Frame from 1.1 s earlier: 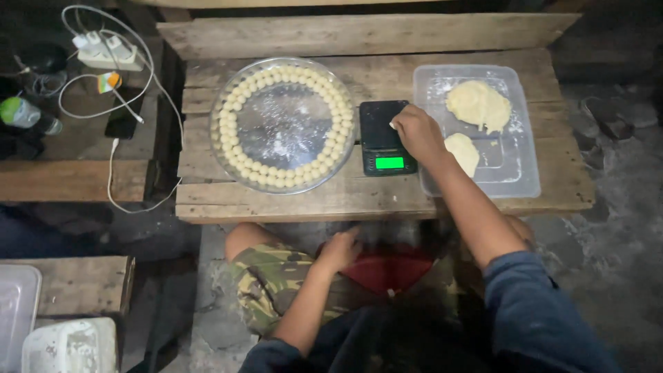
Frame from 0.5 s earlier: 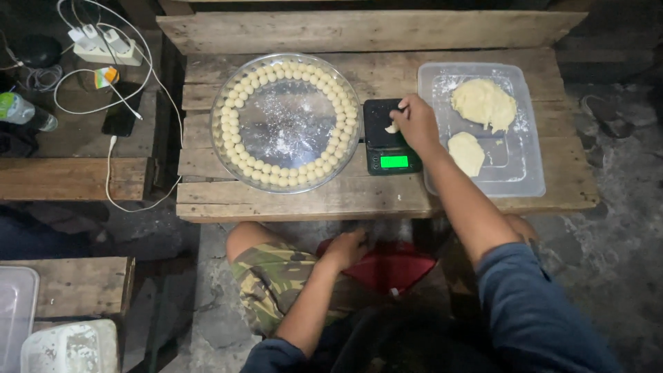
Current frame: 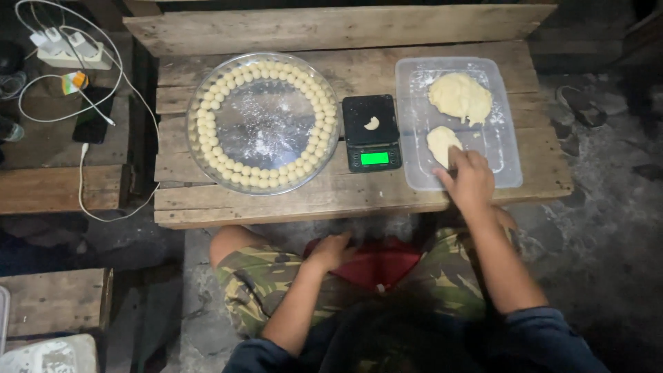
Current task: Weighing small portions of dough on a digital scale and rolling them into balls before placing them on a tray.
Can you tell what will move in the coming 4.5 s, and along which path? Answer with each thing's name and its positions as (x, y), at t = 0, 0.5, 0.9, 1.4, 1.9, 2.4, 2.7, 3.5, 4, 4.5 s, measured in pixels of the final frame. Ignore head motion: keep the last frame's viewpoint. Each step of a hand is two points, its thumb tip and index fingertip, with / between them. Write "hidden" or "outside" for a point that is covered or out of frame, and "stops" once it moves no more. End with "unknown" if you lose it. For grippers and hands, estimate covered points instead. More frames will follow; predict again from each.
tiny pinch of dough: hidden hidden hidden hidden (465, 165) (393, 128) hidden hidden hidden hidden
right hand: (438, 170)/(451, 152) (444, 169)/(456, 163) (449, 170)/(455, 166) (452, 168)/(456, 165) (469, 165)/(469, 165) (398, 124)/(395, 128) (374, 121)/(378, 122) (443, 168)/(452, 160) (451, 170)/(459, 171) (453, 170)/(458, 171)

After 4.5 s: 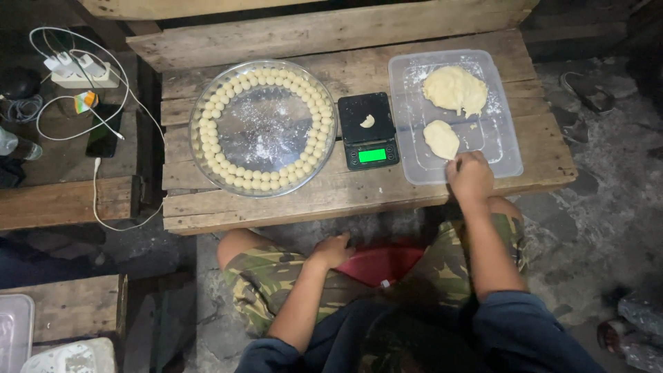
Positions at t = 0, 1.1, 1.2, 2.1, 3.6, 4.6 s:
left hand: (357, 248)/(347, 237) (354, 248)/(351, 241) (353, 249)/(351, 241) (355, 249)/(351, 238) (385, 226)/(386, 195) (402, 273)/(398, 217)
right hand: (453, 162)/(458, 164) (372, 115)/(378, 120) (374, 113)/(384, 115) (429, 146)/(436, 139) (395, 264)/(395, 197) (418, 320)/(425, 223)

